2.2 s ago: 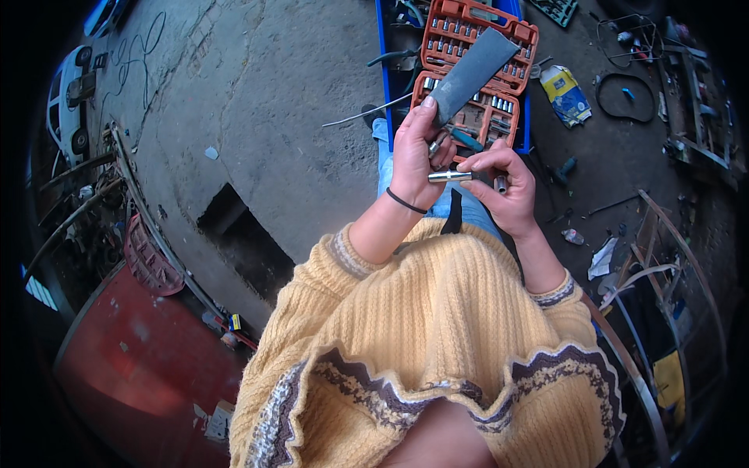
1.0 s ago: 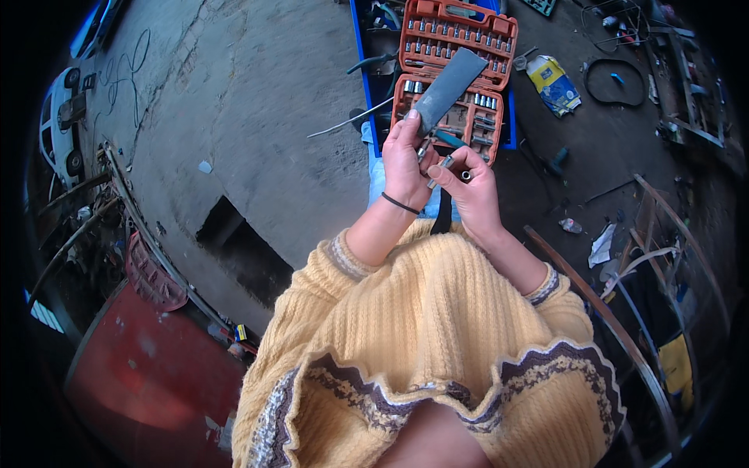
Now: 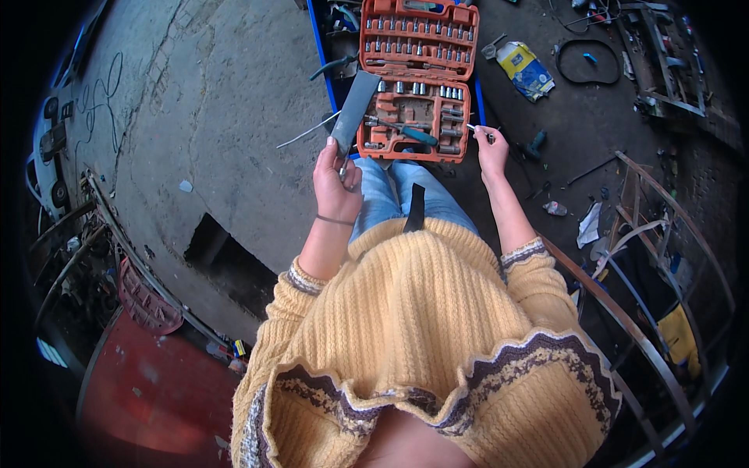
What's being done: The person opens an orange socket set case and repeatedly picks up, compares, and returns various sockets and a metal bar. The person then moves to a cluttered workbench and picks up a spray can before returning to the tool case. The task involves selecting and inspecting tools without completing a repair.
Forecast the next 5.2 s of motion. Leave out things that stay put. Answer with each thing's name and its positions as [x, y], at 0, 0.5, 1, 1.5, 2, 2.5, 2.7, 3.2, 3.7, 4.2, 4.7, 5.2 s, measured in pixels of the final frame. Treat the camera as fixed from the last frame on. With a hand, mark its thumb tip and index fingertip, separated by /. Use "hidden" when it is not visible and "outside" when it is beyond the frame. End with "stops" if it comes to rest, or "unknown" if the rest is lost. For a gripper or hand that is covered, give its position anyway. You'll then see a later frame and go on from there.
flattened grey tube: [355, 111] [356, 111] [386, 91] [396, 97] [370, 87] [366, 94] [364, 94] [364, 99] [365, 98] [366, 98] [365, 97] [373, 97]
long chrome socket: [474, 129] [460, 123] [381, 173] [378, 182] [364, 181] [362, 184] [361, 184] [360, 187] [361, 188] [361, 185] [360, 184] [368, 182]
slim long chrome socket: [490, 138] [465, 151] [413, 177] [407, 186] [407, 175] [453, 142] [462, 135] [467, 111] [458, 107] [450, 108] stops
left hand: [330, 141]/[336, 151] [332, 138]/[336, 161] [357, 121]/[371, 137] [358, 120]/[375, 141] [342, 120]/[356, 138] [337, 125]/[349, 136] [335, 126]/[346, 142] [335, 130]/[344, 149] [335, 129]/[343, 149] [336, 128]/[344, 147] [337, 128]/[346, 145] [344, 127]/[356, 138]
right hand: [477, 127]/[476, 129] [469, 124]/[462, 126] [392, 179]/[396, 171] [395, 174]/[389, 171] [437, 145]/[396, 145] [432, 156]/[425, 148] [467, 133]/[465, 127] [464, 113]/[466, 109] [460, 109]/[463, 104] [457, 113]/[454, 105] [481, 113]/[478, 107] [423, 163]/[421, 155]

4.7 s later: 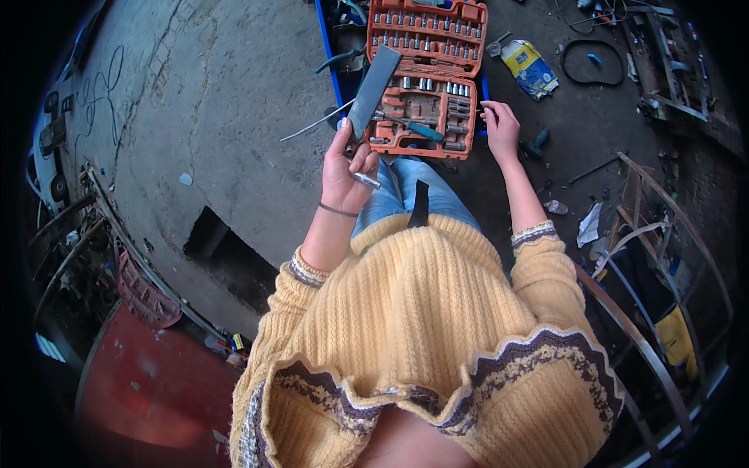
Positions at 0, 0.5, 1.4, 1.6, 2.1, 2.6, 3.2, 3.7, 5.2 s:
flattened grey tube: [373, 91] [381, 92] [367, 74] [383, 80] [412, 92] [418, 90] [373, 76] [376, 77] [350, 119]
long chrome socket: [366, 179] [374, 177] [383, 161] [383, 162] [386, 170] [390, 182] [441, 168] [456, 138] hidden
long chrome socket: hidden hidden [394, 159] hidden hidden hidden [368, 140] [384, 152] [388, 132]
left hand: [344, 122]/[352, 139] [351, 120]/[363, 132] [347, 115]/[375, 130] [355, 119]/[380, 139] [370, 123]/[388, 130] [375, 120]/[387, 125] [347, 113]/[371, 115] [353, 114]/[380, 110] [366, 129]/[395, 107]
right hand: [487, 111]/[484, 104] [429, 159]/[427, 151] [417, 173]/[408, 170] [391, 182]/[398, 164] [393, 181]/[398, 178] [405, 180]/[402, 200] [450, 181]/[455, 176] [464, 142]/[468, 138] [412, 153]/[412, 141]

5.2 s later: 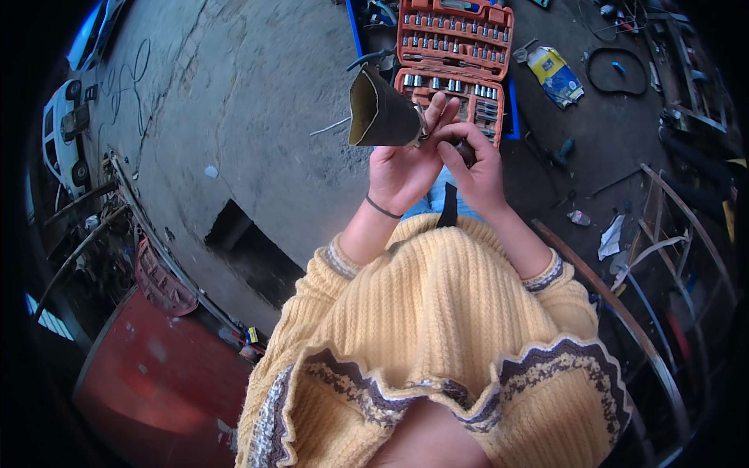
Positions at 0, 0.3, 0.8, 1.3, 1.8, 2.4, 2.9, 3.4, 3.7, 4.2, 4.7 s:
flattened grey tube: [382, 112] [365, 159] [364, 174] [402, 182] [347, 136] [345, 124] [350, 111] [376, 105] [381, 107] [266, 107] [329, 114]
long chrome socket: [420, 121] [422, 123] [416, 129] [416, 135] [497, 130] [484, 124] stops
teal-handled socket driver: [445, 128] [445, 128] [445, 128] [445, 128] [445, 128] [445, 128] [437, 125] [404, 179] [400, 182] [446, 149] [438, 98]
left hand: [396, 122]/[425, 102] [399, 132]/[437, 107] [398, 136]/[433, 120] [398, 136]/[431, 123] [349, 135]/[365, 119] [338, 139]/[358, 129] [334, 136]/[355, 131] [346, 125]/[365, 130] [349, 122]/[355, 146] [257, 136]/[271, 150] [303, 134]/[316, 154]
right hand: [441, 149]/[441, 138] [431, 155]/[440, 133] [423, 158]/[432, 142] [426, 150]/[418, 167] [501, 135]/[504, 130] [484, 126]/[484, 120] [452, 139]/[460, 129] [428, 193]/[433, 184] [416, 195]/[429, 188] [453, 162]/[466, 158] [444, 105]/[453, 99]

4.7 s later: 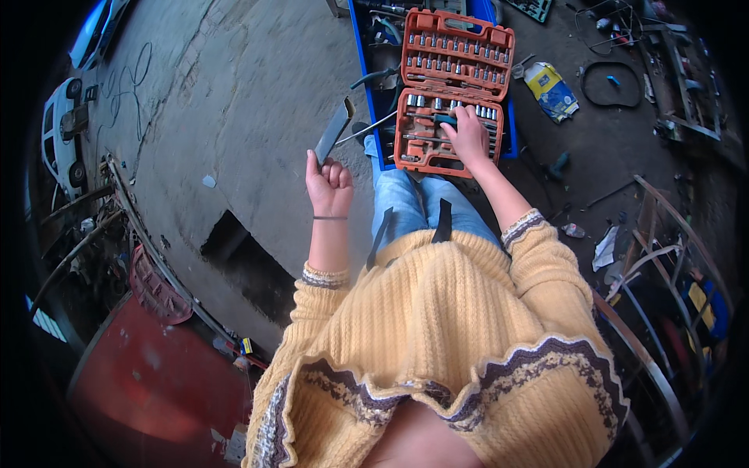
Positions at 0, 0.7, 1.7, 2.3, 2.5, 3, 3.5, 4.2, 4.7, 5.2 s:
flattened grey tube: [334, 131] [427, 163] [421, 154] [425, 151] [422, 146] [400, 113] [404, 116] [466, 126] [468, 133] [451, 129]
small chrome bit socket: hidden hidden hidden hidden [474, 87] [426, 146] [411, 153] [427, 200] [432, 199] [422, 211]
left hand: [307, 150]/[320, 171] [394, 151]/[402, 158] [391, 146]/[396, 156] [392, 146]/[401, 150] [392, 142]/[397, 155] [372, 130]/[390, 125] [374, 128]/[408, 113] [403, 124]/[427, 124] [398, 130]/[424, 128] [382, 129]/[406, 135]
right hand: [444, 124]/[454, 118] [431, 120]/[442, 131] [463, 87]/[469, 99] [467, 85]/[476, 97] [471, 84]/[475, 96] [436, 152]/[434, 147] [426, 161]/[425, 145] [431, 200]/[426, 194] [440, 190]/[431, 192] [436, 203]/[425, 198]

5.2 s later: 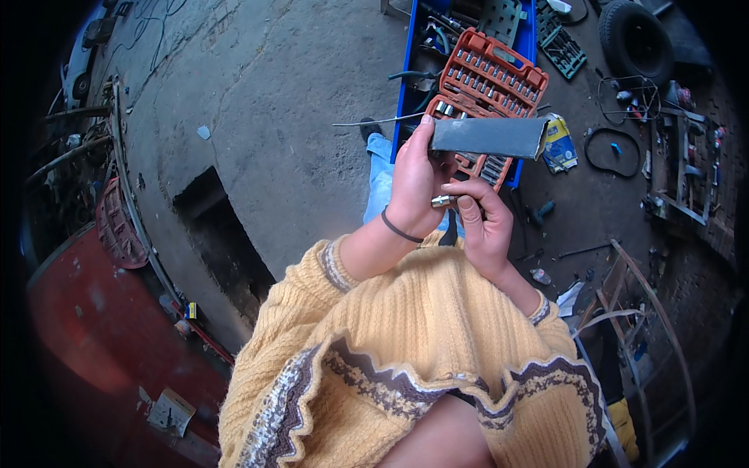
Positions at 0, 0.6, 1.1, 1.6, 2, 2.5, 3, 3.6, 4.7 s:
flattened grey tube: [487, 137] [480, 131] [475, 128] [469, 126] [416, 138] [423, 159] [422, 173] [419, 154] [418, 157]
small chrome bit socket: [442, 201] [439, 198] [436, 191] [433, 185] [504, 106] [496, 103] [492, 103] hidden hidden
short chrome socket: hidden [484, 213] [483, 205] [475, 196] hidden hidden hidden [504, 145] [493, 168]
left hand: [426, 117]/[444, 130] [421, 115]/[438, 128] [422, 115]/[434, 127] [418, 118]/[434, 130] [377, 137]/[388, 145] [400, 143]/[413, 147] [405, 151]/[417, 153] [400, 136]/[418, 139] [395, 142]/[412, 144]
right hand: [458, 197]/[447, 191] [456, 199]/[454, 188] [453, 195]/[451, 182] [445, 187]/[446, 173] [507, 105]/[510, 106] [494, 102]/[503, 110] [491, 104]/[499, 121] [529, 137]/[501, 124] [498, 161]/[490, 165]

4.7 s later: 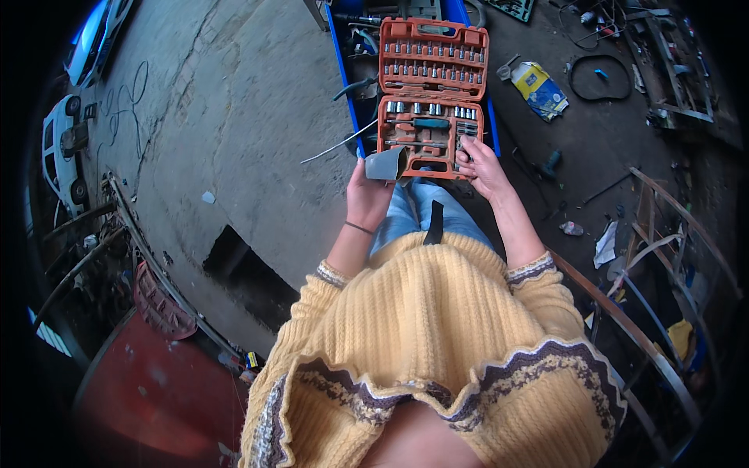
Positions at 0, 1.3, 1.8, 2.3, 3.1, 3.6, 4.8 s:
flattened grey tube: [385, 164] hidden [386, 165] [355, 171] [340, 163] [361, 167] [371, 136]
short chrome socket: [463, 146] [465, 144] [452, 158] [433, 192] [417, 193] [416, 163] hidden
right hand: [466, 138]/[460, 144] [470, 139]/[461, 141] [453, 159]/[443, 144] [430, 182]/[421, 180] [408, 178]/[403, 179] [396, 162]/[401, 157] [403, 119]/[408, 124]

